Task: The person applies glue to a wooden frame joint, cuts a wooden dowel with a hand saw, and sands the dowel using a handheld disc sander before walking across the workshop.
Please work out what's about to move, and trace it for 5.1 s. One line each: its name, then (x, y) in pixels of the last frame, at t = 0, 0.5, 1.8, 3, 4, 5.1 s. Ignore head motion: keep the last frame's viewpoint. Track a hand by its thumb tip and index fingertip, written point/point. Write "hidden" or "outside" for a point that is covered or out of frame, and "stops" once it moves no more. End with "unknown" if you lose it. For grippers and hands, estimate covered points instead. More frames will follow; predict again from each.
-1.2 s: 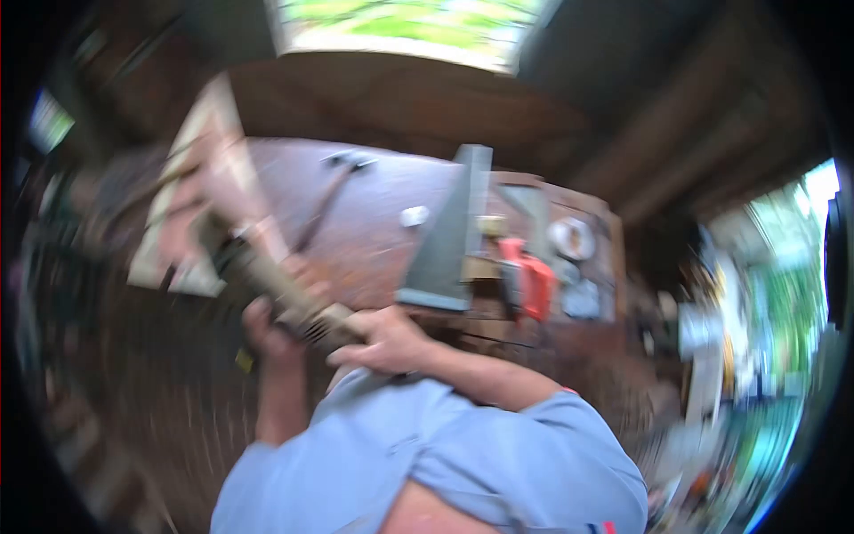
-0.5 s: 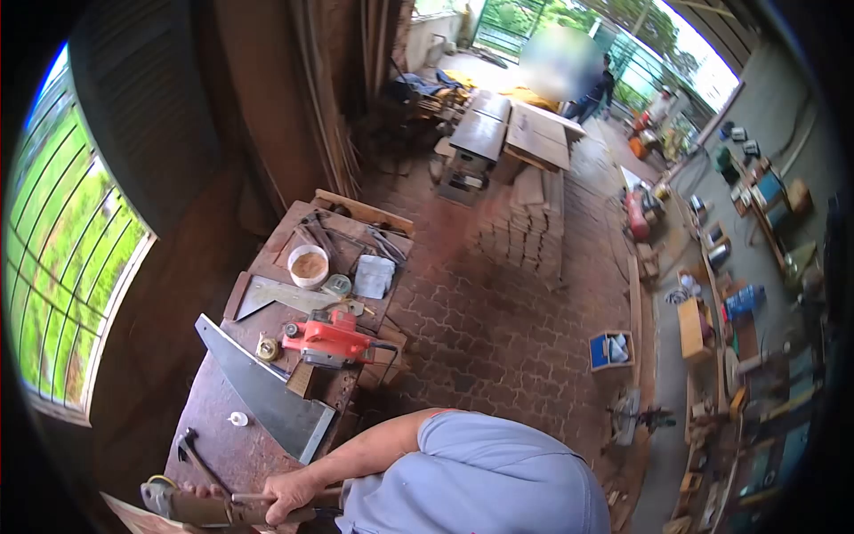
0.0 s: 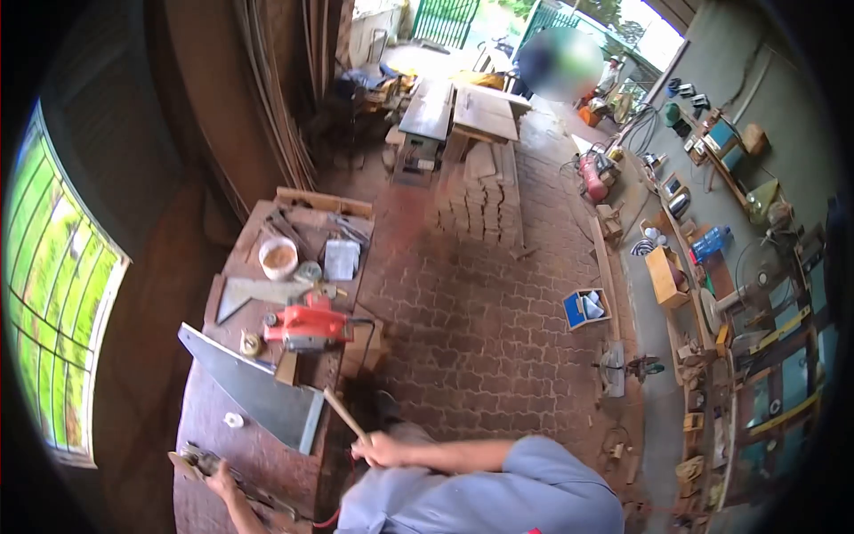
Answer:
handheld disc sander: (229, 483) (239, 479) (252, 475) hidden hidden hidden
wooden dowel: (350, 419) (377, 426) (326, 390) hidden hidden hidden
left hand: (224, 462)/(215, 463) (229, 458)/(215, 466) (357, 421)/(360, 428) (530, 355)/(515, 354) (580, 247)/(573, 244) (606, 192)/(599, 192)
right hand: (350, 449)/(359, 458) (397, 441)/(399, 439) (517, 435)/(516, 443) (578, 373)/(577, 378) (726, 194)/(725, 189) (652, 181)/(651, 184)

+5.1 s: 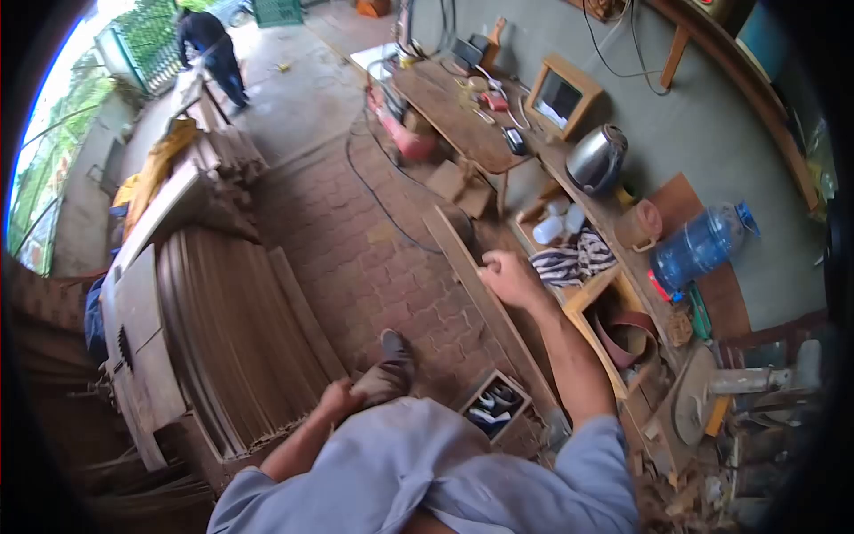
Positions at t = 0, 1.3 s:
small black phone: (515, 140) (430, 21)
left hand: (365, 393)/(353, 390) (353, 124)/(354, 128)
right hand: (480, 274)/(486, 263) (445, 52)/(457, 48)

